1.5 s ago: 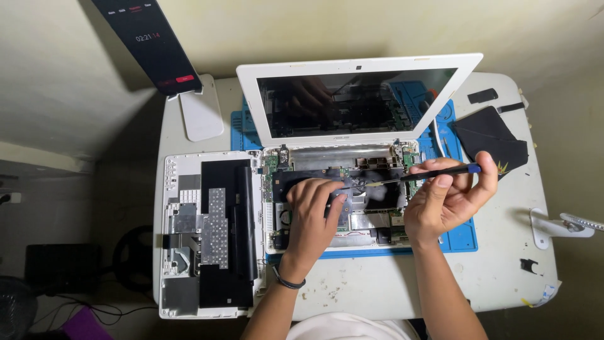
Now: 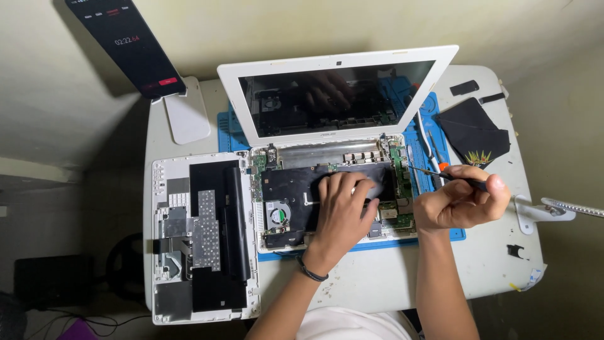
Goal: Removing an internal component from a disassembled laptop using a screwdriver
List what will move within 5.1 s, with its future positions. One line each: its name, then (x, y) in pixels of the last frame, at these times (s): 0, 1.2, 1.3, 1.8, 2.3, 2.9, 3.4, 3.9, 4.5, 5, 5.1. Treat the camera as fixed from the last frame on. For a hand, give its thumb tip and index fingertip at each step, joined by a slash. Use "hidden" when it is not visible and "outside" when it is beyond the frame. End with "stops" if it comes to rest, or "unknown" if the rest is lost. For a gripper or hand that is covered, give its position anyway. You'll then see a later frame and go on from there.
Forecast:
black precision screwdriver with blue cap: (447, 177) (433, 154) (434, 153) (427, 156) (435, 163) stops
right hand: (472, 186)/(494, 182) (444, 145)/(467, 136) (448, 143)/(466, 131) (435, 158)/(449, 143) (448, 173)/(465, 154) (466, 175)/(475, 160) (454, 161)/(471, 162) (466, 178)/(480, 160) (462, 171)/(479, 163) (459, 174)/(474, 164) (451, 162)/(471, 164)

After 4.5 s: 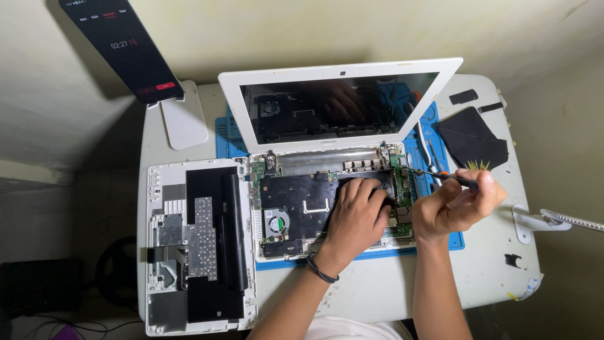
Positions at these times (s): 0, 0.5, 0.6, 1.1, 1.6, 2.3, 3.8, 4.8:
black precision screwdriver with blue cap: (442, 177) (439, 176) (439, 177) (441, 176) (441, 176) (439, 190) (448, 194) (454, 195)
left hand: (387, 205)/(384, 199) (387, 206)/(384, 197) (387, 205)/(384, 199) (387, 207)/(384, 198) (387, 206)/(384, 198) (375, 191)/(375, 180) (389, 203)/(387, 193) (386, 204)/(386, 197)
right hand: (464, 182)/(484, 176) (463, 185)/(479, 178) (454, 173)/(477, 177) (461, 183)/(487, 178) (454, 175)/(486, 179) (473, 192)/(519, 189) (475, 201)/(504, 201) (479, 198)/(503, 190)

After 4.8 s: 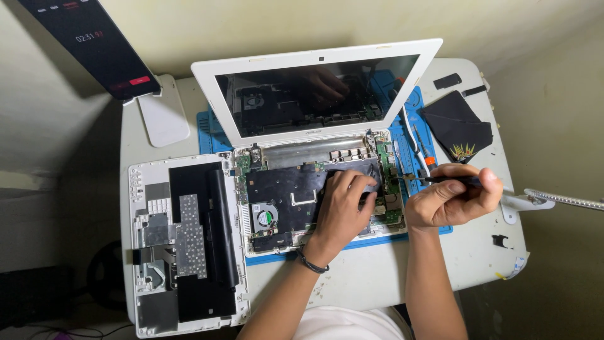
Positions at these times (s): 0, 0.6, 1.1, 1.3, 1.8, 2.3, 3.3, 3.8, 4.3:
black precision screwdriver with blue cap: (438, 179) (431, 169) (429, 167) (427, 168) (422, 173) (416, 171) (415, 172) (419, 166) (425, 166)
right hand: (463, 181)/(486, 172) (441, 165)/(463, 152) (433, 162)/(452, 150) (443, 170)/(447, 150) (426, 170)/(439, 159) (429, 176)/(427, 160) (415, 176)/(420, 156) (435, 168)/(431, 150) (443, 169)/(444, 150)

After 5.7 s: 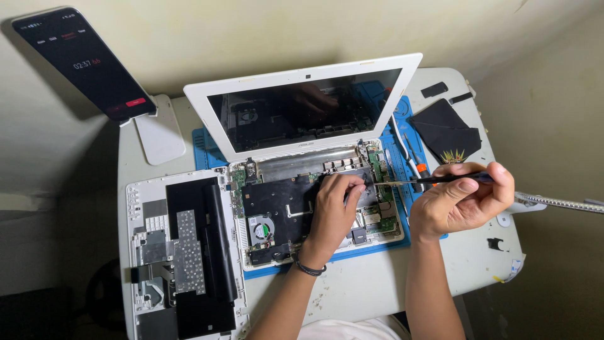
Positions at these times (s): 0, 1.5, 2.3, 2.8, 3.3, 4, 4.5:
black precision screwdriver with blue cap: (430, 180) (435, 198) (436, 200) (434, 201) (435, 200) (435, 201) (431, 202)
left hand: (362, 187)/(361, 186) (382, 209)/(374, 210) (374, 207)/(373, 210) (371, 201)/(369, 205) (344, 193)/(344, 194) (320, 191)/(318, 191) (320, 193)/(324, 192)
right hand: (473, 179)/(492, 168) (471, 185)/(477, 174) (474, 189)/(479, 178) (473, 189)/(478, 177) (473, 189)/(480, 177) (473, 190)/(478, 178) (463, 189)/(464, 178)

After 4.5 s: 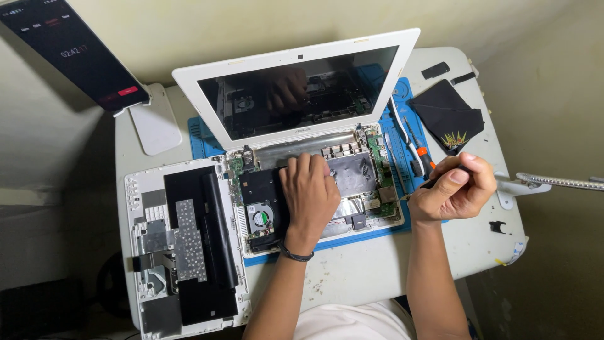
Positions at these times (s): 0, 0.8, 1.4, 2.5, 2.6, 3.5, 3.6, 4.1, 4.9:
black precision screwdriver with blue cap: (430, 185) (429, 187) (417, 180) (413, 191) (413, 191) (413, 184) (413, 185) (414, 182) (413, 178)
left hand: (318, 180)/(322, 179) (357, 192)/(366, 188) (355, 193)/(365, 190) (355, 196)/(367, 191) (355, 195)/(368, 191) (367, 198)/(367, 192) stops
right hand: (463, 171)/(464, 160) (460, 177)/(462, 165) (440, 163)/(444, 151) (428, 189)/(422, 189) (443, 190)/(423, 185) (445, 171)/(431, 165) (429, 182)/(432, 165) (452, 172)/(431, 163) (439, 164)/(426, 152)

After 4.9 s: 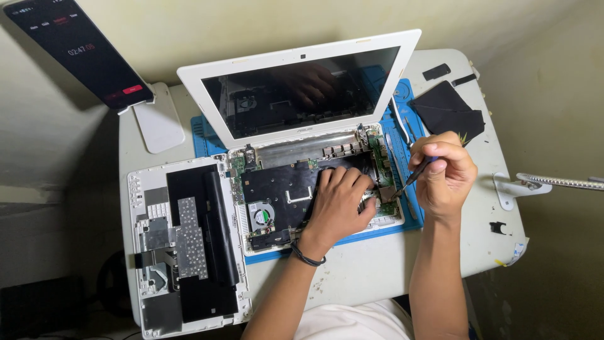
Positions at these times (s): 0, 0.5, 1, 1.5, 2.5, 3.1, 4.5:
black precision screwdriver with blue cap: (414, 177) (414, 175) (425, 177) (421, 168) (407, 163) (416, 170) (396, 179)
left hand: (372, 199)/(368, 189) (372, 199)/(367, 190) (371, 199)/(369, 190) (366, 196)/(363, 201) (375, 189)/(367, 193) (360, 189)/(366, 186) (377, 182)/(386, 171)
right hand: (440, 162)/(427, 151) (447, 156)/(429, 148) (463, 157)/(455, 146) (469, 146)/(469, 135) (439, 146)/(439, 130) (459, 151)/(453, 138) (410, 171)/(399, 166)

